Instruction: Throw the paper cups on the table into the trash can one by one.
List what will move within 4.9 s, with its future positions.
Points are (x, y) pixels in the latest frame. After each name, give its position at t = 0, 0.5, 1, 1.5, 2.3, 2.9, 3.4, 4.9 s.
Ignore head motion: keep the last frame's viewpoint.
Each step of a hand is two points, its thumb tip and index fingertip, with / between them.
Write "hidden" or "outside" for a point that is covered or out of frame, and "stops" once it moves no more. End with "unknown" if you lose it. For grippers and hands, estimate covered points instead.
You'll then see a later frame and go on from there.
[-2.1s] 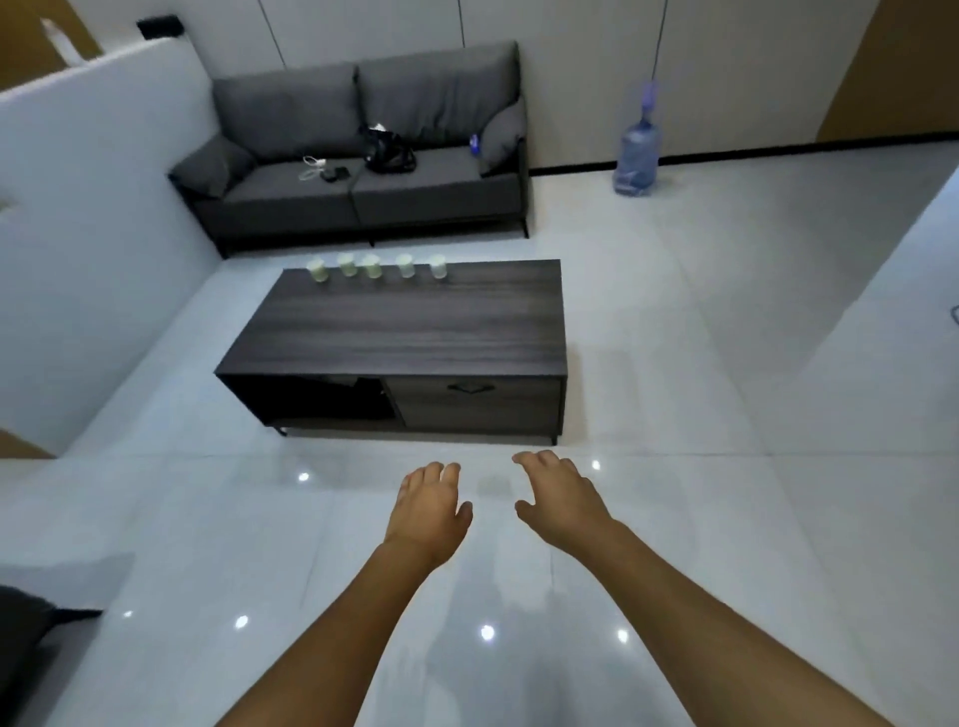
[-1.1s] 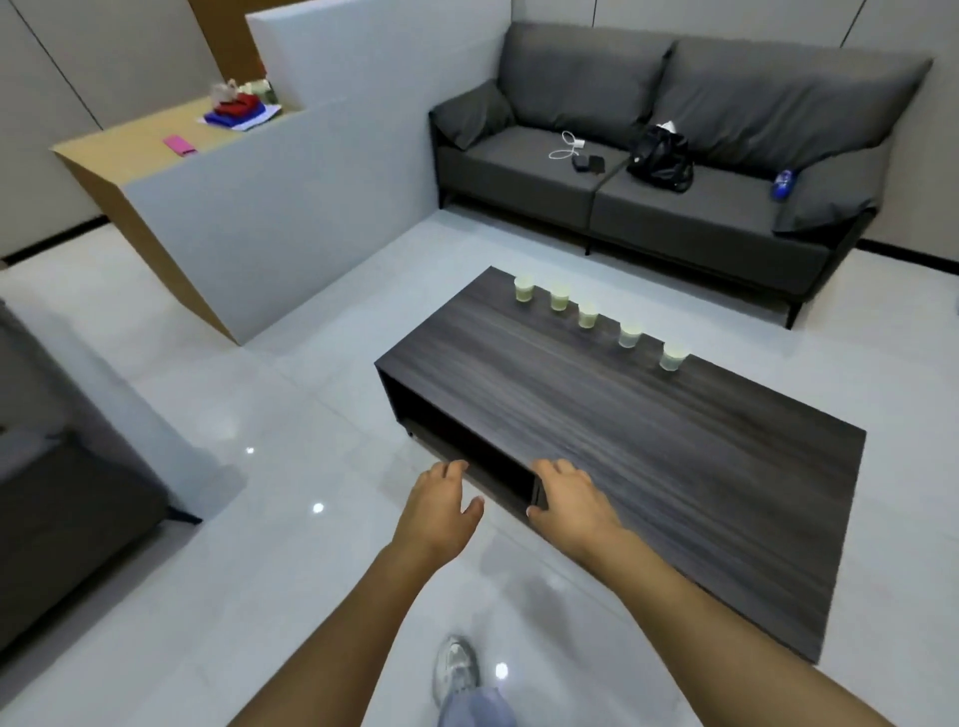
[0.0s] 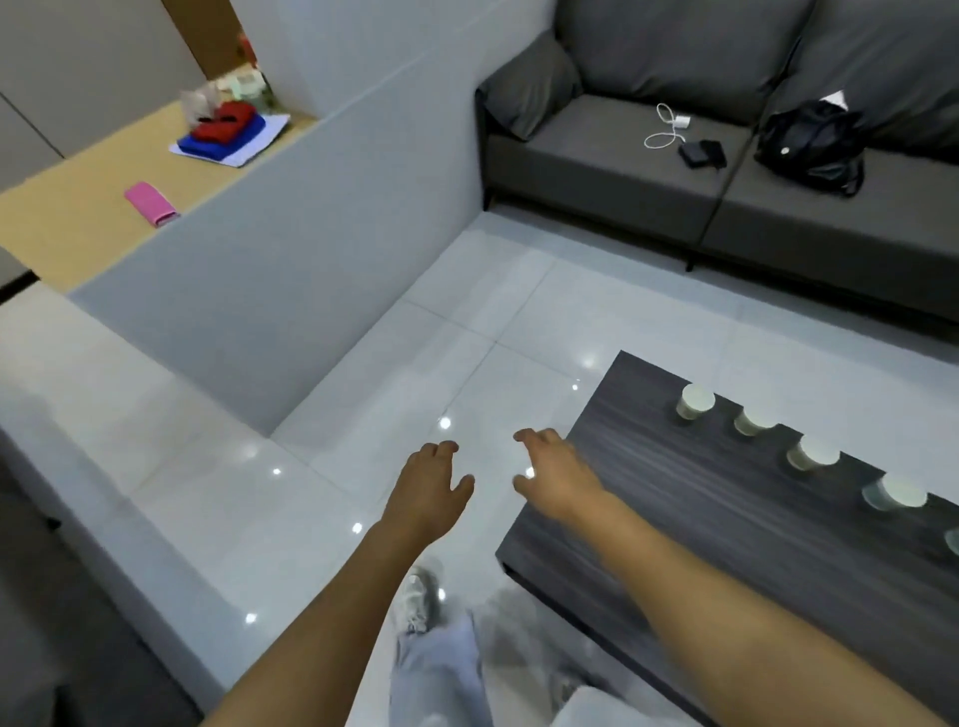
white paper cup: (694, 402) (694, 402) (694, 402) (694, 402) (694, 402) (694, 402) (694, 402) (547, 292)
white paper cup: (754, 420) (754, 420) (754, 420) (754, 420) (754, 420) (754, 420) (754, 420) (642, 321)
left hand: (470, 468)/(453, 436) (406, 334)/(408, 316) (533, 239)/(541, 230) (641, 201)/(655, 199) (791, 216)/(814, 228) (826, 291)/(841, 317) (770, 369)/(778, 396) (642, 301)/(630, 322)
right hand: (519, 471)/(518, 429) (451, 363)/(469, 341) (560, 272)/(584, 265) (657, 251)/(687, 253) (746, 258)/(765, 280) (750, 301)/(747, 329) (727, 356)/(724, 385) (557, 280)/(541, 303)

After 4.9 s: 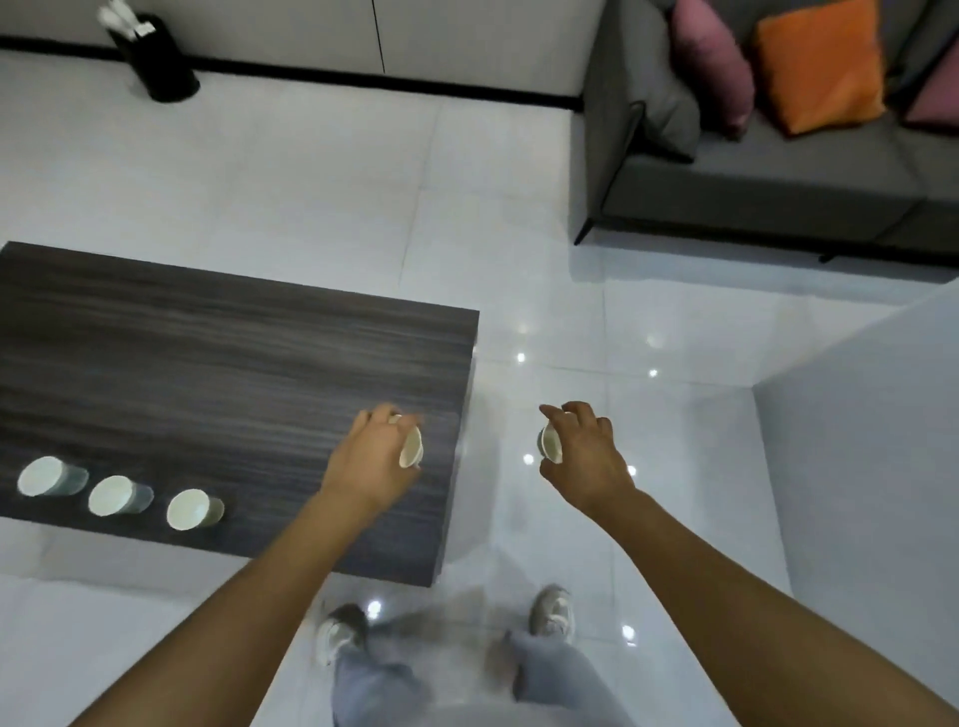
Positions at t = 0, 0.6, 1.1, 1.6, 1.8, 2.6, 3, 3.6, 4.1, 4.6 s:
white paper cup: (550, 442) (707, 289) (621, 83) outside outside outside outside outside outside outside
white paper cup: (409, 444) (598, 298) (560, 107) outside outside outside outside outside outside outside
left hand: (417, 462)/(423, 417) (615, 307)/(610, 269) (574, 102)/(565, 81) outside outside outside outside outside outside outside
right hand: (546, 459)/(546, 402) (714, 299)/(705, 249) (626, 87)/(614, 52) outside outside outside outside outside outside outside

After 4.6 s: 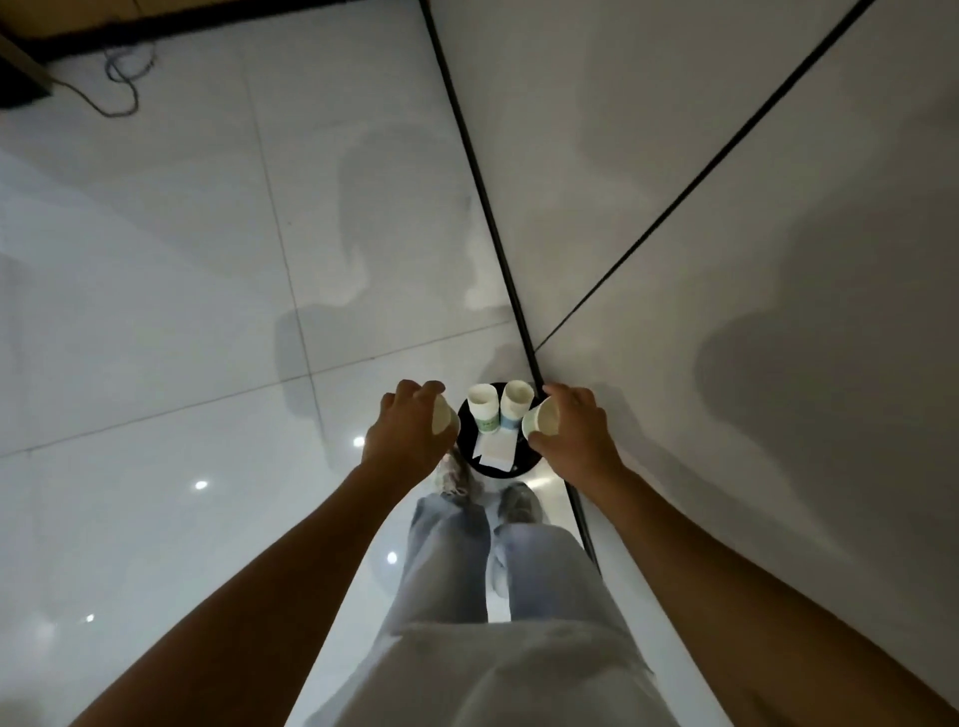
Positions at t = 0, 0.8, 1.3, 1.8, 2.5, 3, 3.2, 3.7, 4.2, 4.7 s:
white paper cup: (541, 420) (516, 390) (516, 397) (499, 387) hidden hidden hidden hidden hidden hidden
white paper cup: (444, 417) (469, 369) (491, 397) (477, 380) hidden hidden hidden hidden hidden hidden
left hand: (455, 423)/(438, 383) (476, 374)/(467, 349) (497, 403)/(495, 377) (468, 392)/(461, 371) (222, 725)/(175, 712) outside outside outside outside outside
right hand: (534, 435)/(543, 387) (511, 390)/(519, 366) (505, 403)/(514, 376) (488, 397)/(492, 368) (242, 673)/(185, 635) outside outside outside outside outside

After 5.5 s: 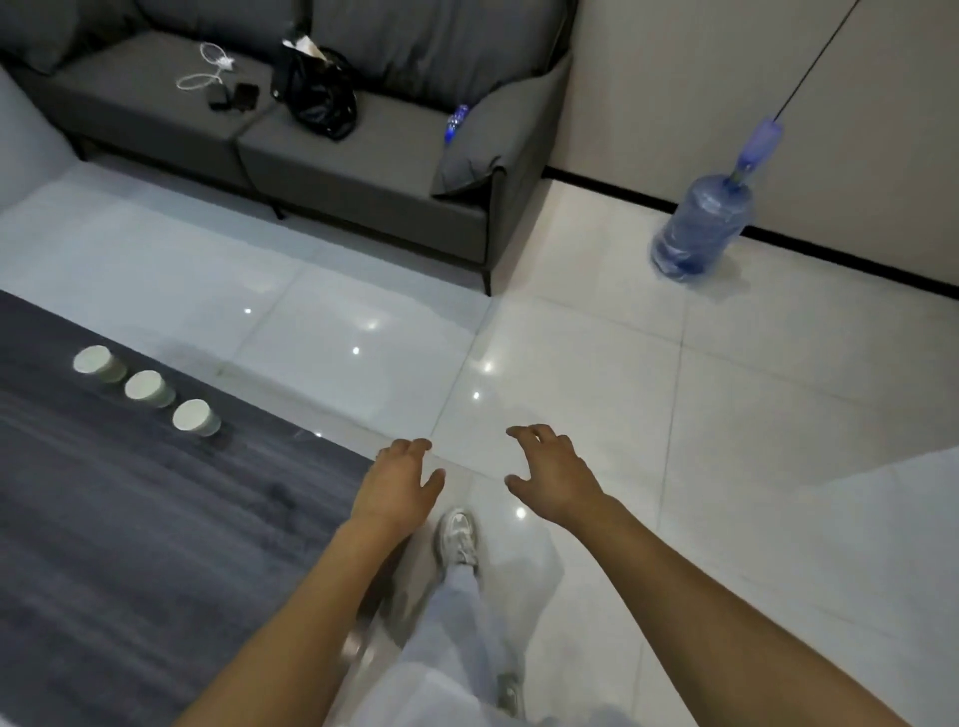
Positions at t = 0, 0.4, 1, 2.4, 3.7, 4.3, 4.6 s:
white paper cup: (148, 388) (148, 388) (148, 388) (148, 388) (139, 387) (289, 375) (413, 428)
white paper cup: (196, 418) (196, 418) (196, 418) (196, 418) (192, 396) (353, 348) (481, 391)
left hand: (440, 465)/(425, 438) (397, 310)/(383, 297) (316, 234)/(294, 238) (107, 354)/(102, 382) (190, 383)/(177, 411) (331, 334)/(353, 367) (463, 375)/(495, 410)
right hand: (510, 472)/(510, 424) (453, 307)/(449, 276) (363, 200)/(341, 184) (71, 317)/(46, 341) (144, 374)/(124, 409) (287, 361)/(298, 407) (417, 407)/(426, 469)

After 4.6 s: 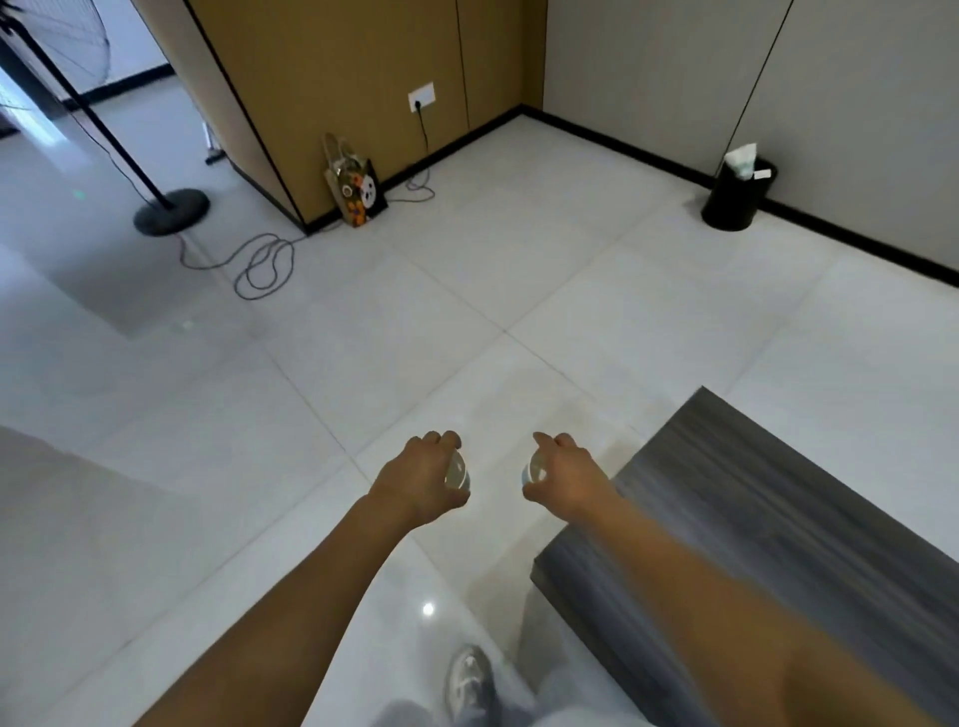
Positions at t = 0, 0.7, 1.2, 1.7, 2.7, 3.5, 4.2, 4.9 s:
white paper cup: (533, 471) (599, 225) (649, 102) (745, 58) outside (776, 75) (748, 146) (754, 136)
white paper cup: (457, 472) (549, 207) (615, 91) (710, 37) outside (747, 86) (737, 153) (740, 143)
left hand: (468, 486)/(457, 441) (554, 212)/(551, 196) (616, 93)/(619, 83) (712, 39)/(712, 31) outside (755, 81)/(737, 86) (745, 148)/(727, 152) (748, 110)/(732, 116)
right hand: (523, 488)/(534, 434) (590, 233)/(606, 216) (640, 107)/(661, 95) (736, 61)/(754, 51) outside (775, 76)/(769, 76) (749, 147)/(738, 146) (758, 103)/(742, 102)

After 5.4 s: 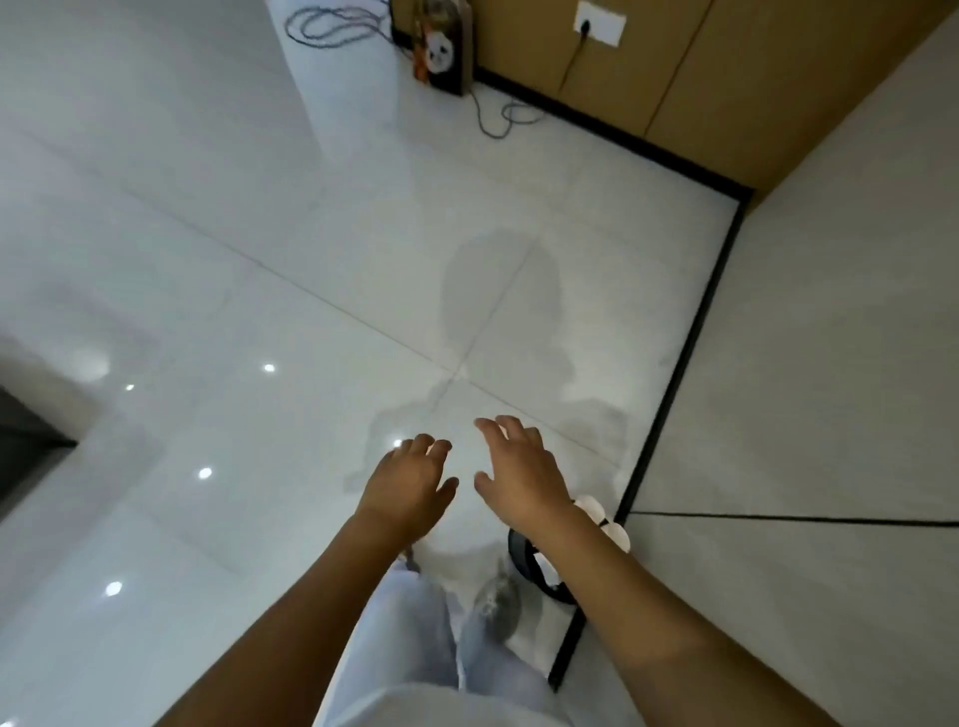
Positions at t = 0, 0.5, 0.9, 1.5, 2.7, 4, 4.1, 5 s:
left hand: (461, 468)/(452, 431) outside outside outside outside outside outside outside
right hand: (479, 465)/(478, 413) outside outside outside outside outside outside outside

